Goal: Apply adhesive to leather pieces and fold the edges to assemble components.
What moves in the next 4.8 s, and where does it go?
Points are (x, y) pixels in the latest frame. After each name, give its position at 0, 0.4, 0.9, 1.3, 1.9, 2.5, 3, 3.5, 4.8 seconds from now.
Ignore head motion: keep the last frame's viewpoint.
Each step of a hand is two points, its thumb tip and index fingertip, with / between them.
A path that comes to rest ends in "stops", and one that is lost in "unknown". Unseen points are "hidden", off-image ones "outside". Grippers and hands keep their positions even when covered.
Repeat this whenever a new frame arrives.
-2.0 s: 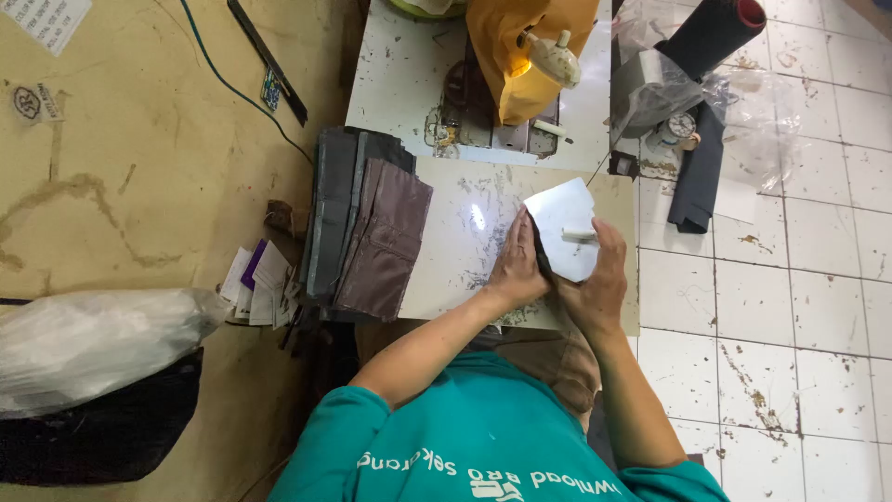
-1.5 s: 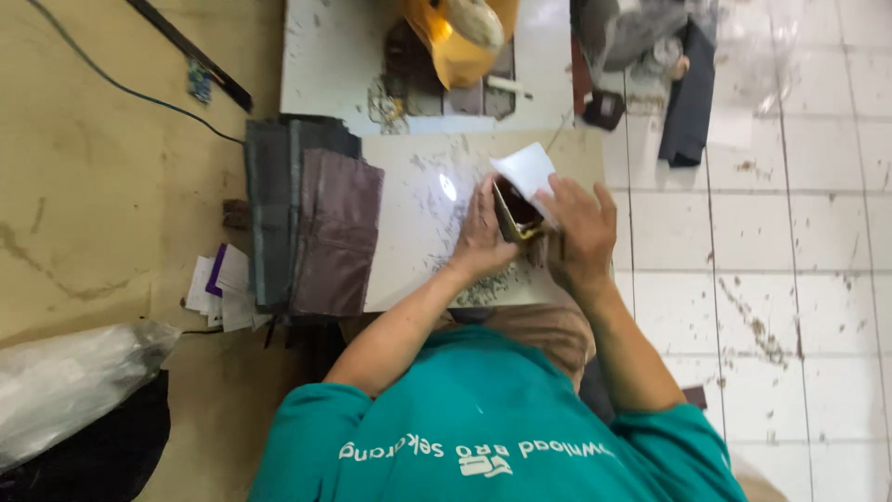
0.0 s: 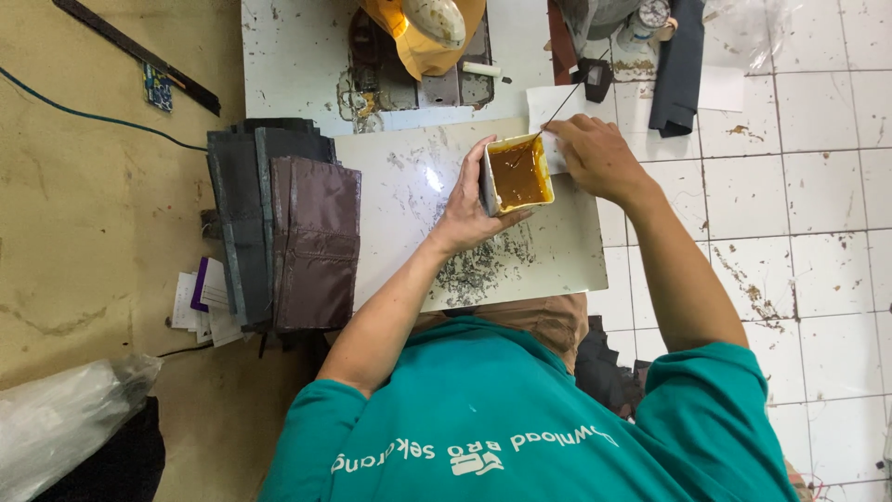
square container of amber glue: (517, 174) (521, 173) (549, 156) (549, 148) (540, 150) stops
white paper sheet: (555, 112) (539, 110) (543, 96) stops
white glue applicator stick: hidden hidden (607, 113) (613, 143) (552, 179) (490, 215) (481, 207) (478, 207) (441, 259)
maroon lined leather panel: (318, 244) (318, 244) (318, 244) (318, 244) (318, 244) (323, 235) (322, 240) (317, 232) (398, 222)
left hand: (530, 221)/(491, 139) (538, 219)/(499, 141) (558, 196)/(518, 120) (561, 187)/(513, 112) (360, 282)/(308, 258) (330, 324)/(327, 334) (332, 325)/(333, 336) (296, 291)/(289, 282) (441, 249)/(462, 246)
right hand: (565, 146)/(545, 130) (556, 120)/(548, 106) (635, 74)/(623, 72) (609, 131)/(611, 110) (531, 172)/(578, 131) (496, 197)/(501, 187) (500, 193)/(482, 189) (489, 207)/(492, 203) (440, 236)/(445, 233)

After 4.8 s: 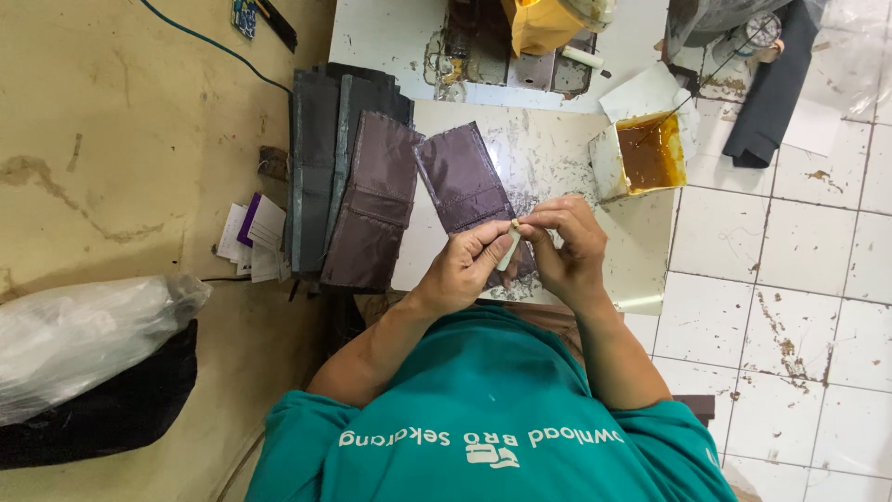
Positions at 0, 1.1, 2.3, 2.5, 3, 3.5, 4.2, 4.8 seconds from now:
white glue applicator stick: (510, 247) (503, 245) (501, 245) (501, 244) (497, 244) (500, 238) (506, 238) (491, 241)
left hand: (513, 237)/(535, 239) (506, 244)/(516, 250) (512, 247)/(515, 231) (513, 247)/(514, 233) (513, 252)/(515, 234) (507, 242)/(512, 229) stops
right hand: (515, 224)/(521, 222) (532, 208)/(534, 221) (522, 219)/(525, 235) (541, 205)/(537, 222) (511, 229)/(517, 227) (577, 190)/(563, 205) (530, 211)/(531, 225) (510, 227)/(517, 220)

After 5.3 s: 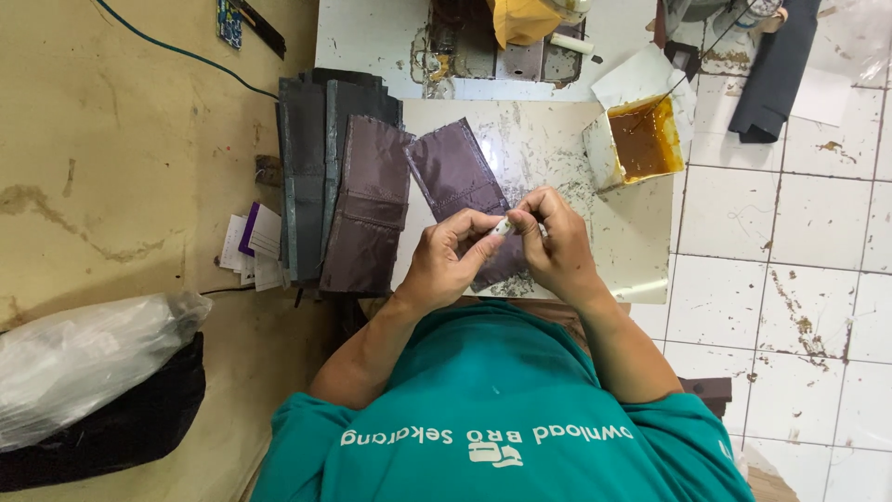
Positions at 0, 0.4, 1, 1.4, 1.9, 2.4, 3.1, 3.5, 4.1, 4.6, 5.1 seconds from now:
right hand: (511, 208)/(516, 220) (557, 192)/(538, 184) (510, 210)/(515, 215) (525, 218)/(504, 202) (508, 210)/(513, 216) (499, 225)/(498, 214) (516, 198)/(532, 201) (506, 235)/(510, 198) (581, 176)/(579, 185) (511, 235)/(517, 213) (569, 191)/(543, 180)

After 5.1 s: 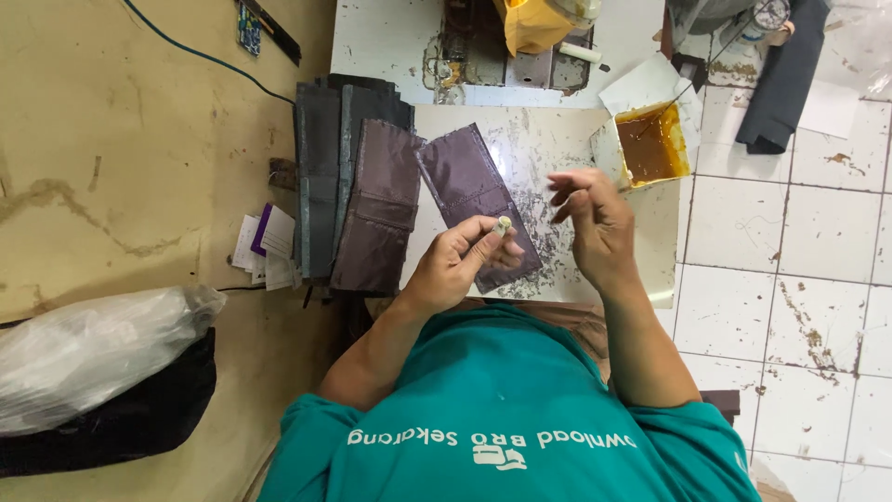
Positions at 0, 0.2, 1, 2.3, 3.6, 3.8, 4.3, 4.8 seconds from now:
white glue applicator stick: (500, 227) (500, 227) (502, 228) (497, 230) (490, 217) (497, 219) (499, 213) (489, 202)
left hand: (496, 233)/(514, 235) (497, 228)/(519, 231) (501, 229)/(516, 235) (508, 233)/(510, 220) (502, 222)/(499, 210) (506, 224)/(506, 213) (514, 219)/(513, 205) (501, 206)/(500, 196)
right hand: (576, 191)/(550, 181) (533, 212)/(523, 203) (556, 206)/(543, 193) (528, 218)/(525, 215) (559, 254)/(552, 221) (576, 231)/(574, 230) (556, 213)/(557, 208) (599, 177)/(521, 196)

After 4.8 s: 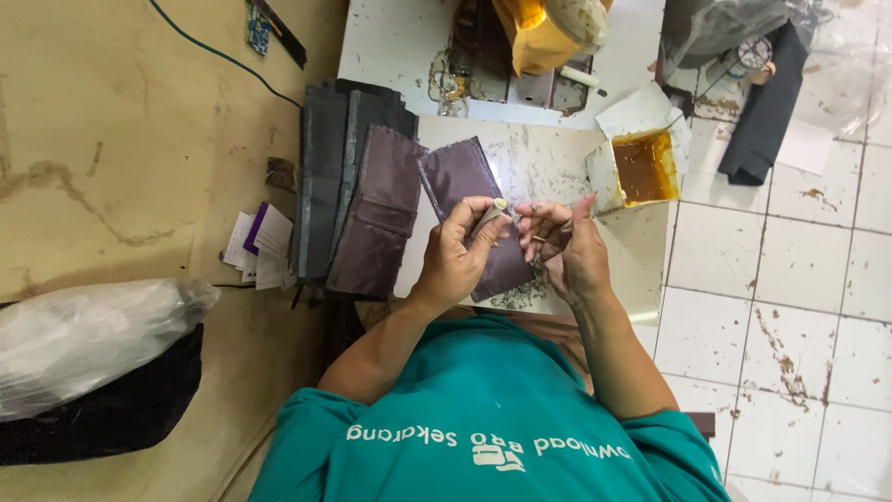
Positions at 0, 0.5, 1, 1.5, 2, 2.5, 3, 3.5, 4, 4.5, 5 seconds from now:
white glue applicator stick: (491, 213) (532, 227) (541, 258) (548, 246) (542, 250) (535, 247) (537, 231) (544, 211) (545, 219) (556, 222) (701, 209)
maroon lined leather panel: (472, 212) (472, 212) (472, 212) (472, 212) (472, 212) (472, 212) (472, 212) (472, 212) (472, 212) (478, 219) (494, 223)
left hand: (503, 217)/(501, 208) (521, 242)/(522, 212) (497, 203)/(499, 206) (499, 223)/(502, 213) (491, 216)/(495, 224) (483, 214)/(481, 242) (477, 211)/(484, 230) (398, 128)/(402, 120) (304, 45)/(287, 31) (471, 180)/(447, 136) (484, 159)/(484, 143)
right hand: (596, 196)/(520, 210) (516, 235)/(508, 191) (530, 259)/(499, 228) (549, 243)/(518, 204) (544, 243)/(520, 217) (545, 241)/(517, 221) (549, 221)/(529, 212) (535, 209)/(534, 179) (526, 216)/(519, 200) (555, 227)/(566, 193) (688, 204)/(712, 185)

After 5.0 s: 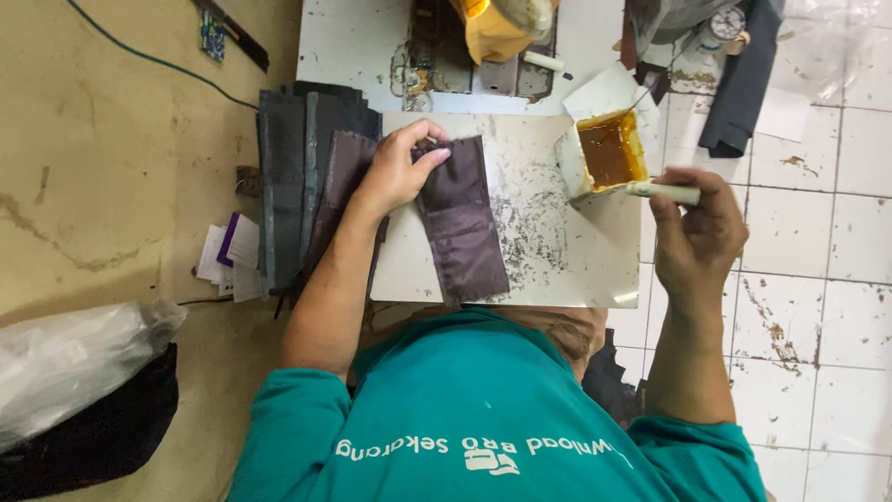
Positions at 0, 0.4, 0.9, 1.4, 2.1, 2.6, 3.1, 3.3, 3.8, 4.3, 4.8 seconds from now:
white glue applicator stick: (665, 192) (642, 150) (626, 148) (646, 155) (695, 102) (482, 125) (479, 125) (480, 139) (482, 142) (480, 144) (483, 194)
maroon lined leather panel: (461, 220) (453, 220) (459, 221) (456, 221) (446, 218) stops
right hand: (652, 189)/(674, 168) (634, 151)/(641, 139) (627, 140)/(631, 130) (649, 142)/(649, 132) (719, 84)/(725, 77) (489, 117)/(486, 109) (480, 117)/(479, 108) (483, 131)/(477, 127) (488, 136)/(481, 132) (486, 133)/(479, 132) (489, 187)/(483, 183)

